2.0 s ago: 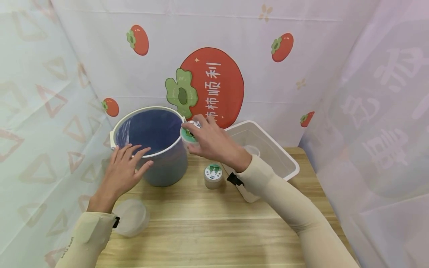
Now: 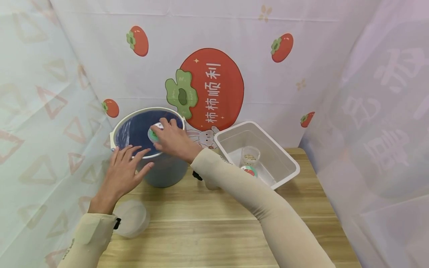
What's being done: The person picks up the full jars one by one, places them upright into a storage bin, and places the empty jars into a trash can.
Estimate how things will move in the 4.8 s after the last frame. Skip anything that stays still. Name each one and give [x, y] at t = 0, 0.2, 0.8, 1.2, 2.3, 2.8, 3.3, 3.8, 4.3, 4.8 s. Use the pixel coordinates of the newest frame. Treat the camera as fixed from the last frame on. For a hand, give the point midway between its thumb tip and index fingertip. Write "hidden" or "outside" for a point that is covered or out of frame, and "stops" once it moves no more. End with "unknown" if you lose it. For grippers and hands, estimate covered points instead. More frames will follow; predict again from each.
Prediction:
right hand: [151, 136] [152, 138] [156, 137] [165, 137] [187, 147] [194, 156] [198, 164] [201, 169] [203, 172] [203, 173]

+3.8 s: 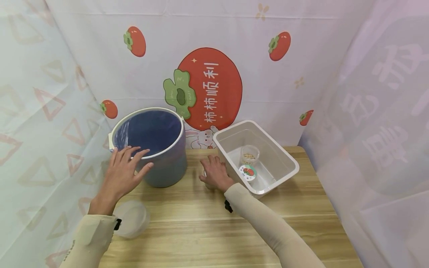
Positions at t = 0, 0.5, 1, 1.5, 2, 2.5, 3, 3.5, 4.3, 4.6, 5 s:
small jar with white lid and green logo: [210, 180] [210, 177] [210, 178] [208, 174] [204, 166] [201, 159] [196, 149] [190, 143] [174, 127] [167, 124] [158, 123]
right hand: [200, 169] [202, 172] [202, 173] [200, 167] [197, 159] [194, 151] [189, 141] [181, 130] [167, 116] [160, 116] [149, 117]

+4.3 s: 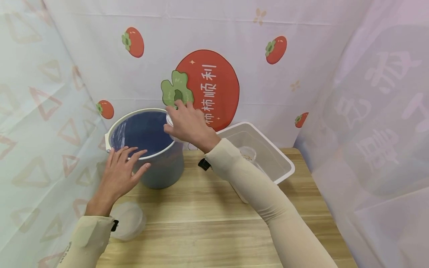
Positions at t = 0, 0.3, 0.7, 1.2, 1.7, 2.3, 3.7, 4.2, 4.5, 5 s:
small jar with white lid and green logo: [174, 127] [167, 124] [157, 123] [151, 128] [153, 133] hidden hidden hidden hidden hidden
left hand: [146, 159] [146, 160] [145, 160] [145, 160] [145, 160] [145, 160] [131, 171] [136, 190] [141, 200] [143, 210]
right hand: [165, 117] [158, 116] [148, 118] [141, 126] [143, 132] [145, 136] [150, 147] [150, 147] unknown

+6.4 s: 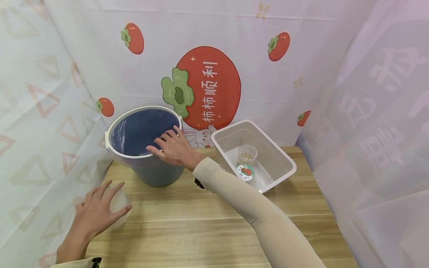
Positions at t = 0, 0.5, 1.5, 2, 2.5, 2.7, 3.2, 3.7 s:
round translucent plastic jar: [115, 208] [105, 193] [91, 157] [104, 131] [124, 127] [128, 127] [137, 139] hidden
left hand: [126, 195] [117, 184] [99, 144] [110, 119] [130, 112] [135, 113] [139, 116] [139, 121]

